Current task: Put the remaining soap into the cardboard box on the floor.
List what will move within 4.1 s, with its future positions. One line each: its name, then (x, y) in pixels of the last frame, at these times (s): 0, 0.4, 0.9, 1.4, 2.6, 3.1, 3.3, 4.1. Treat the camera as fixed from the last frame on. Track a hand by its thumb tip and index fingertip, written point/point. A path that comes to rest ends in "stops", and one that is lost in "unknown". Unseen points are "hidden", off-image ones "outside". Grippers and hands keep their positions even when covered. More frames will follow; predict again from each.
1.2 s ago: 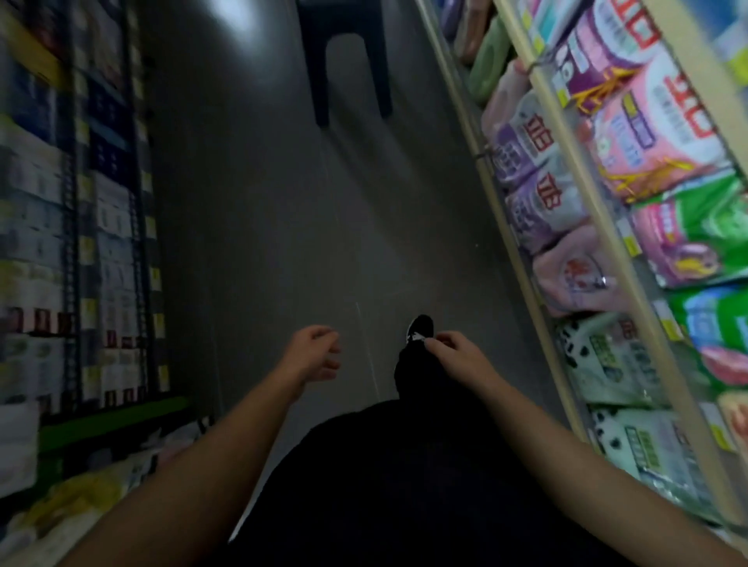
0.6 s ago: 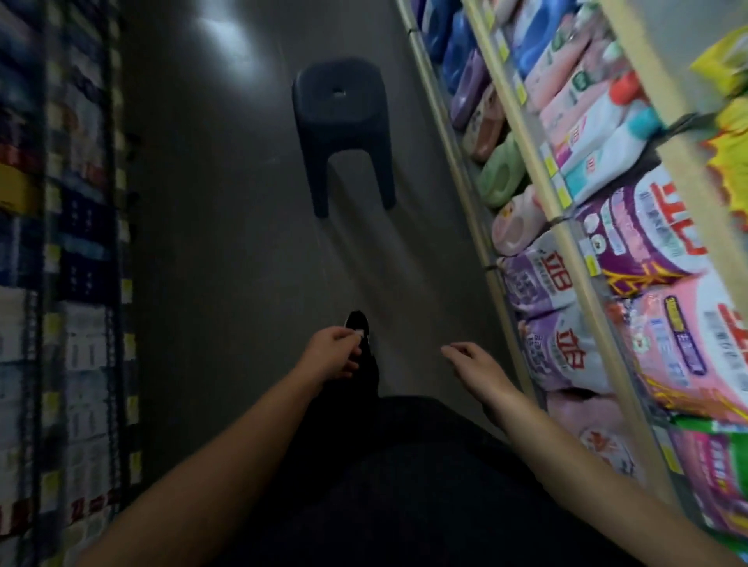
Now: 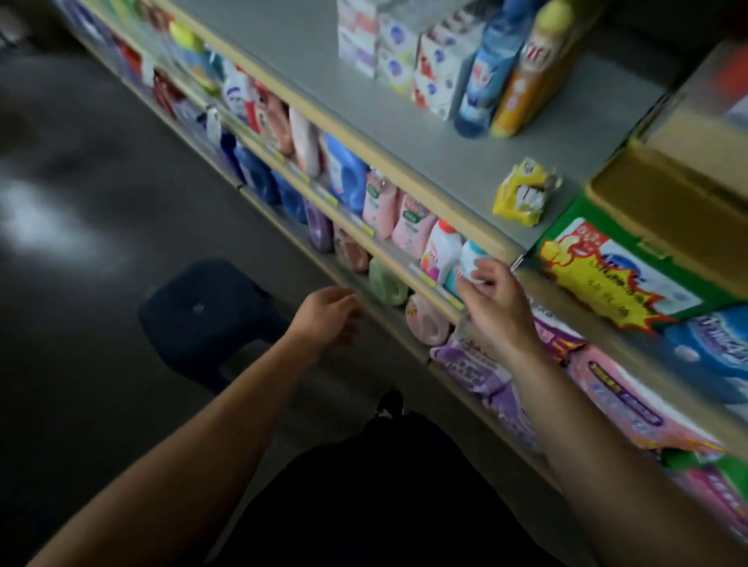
yellow wrapped soap bar: (522, 195) (519, 179) (455, 161) (432, 200) outside outside outside outside
yellow wrapped soap bar: hidden hidden (514, 166) (501, 211) outside outside outside outside
left hand: (355, 298)/(361, 300) (414, 168)/(418, 174) (467, 142)/(470, 156) (447, 197)/(449, 202) outside outside outside outside
right hand: (455, 278)/(470, 265) (495, 187)/(533, 170) (494, 158)/(529, 153) (480, 217)/(510, 214) outside outside outside outside

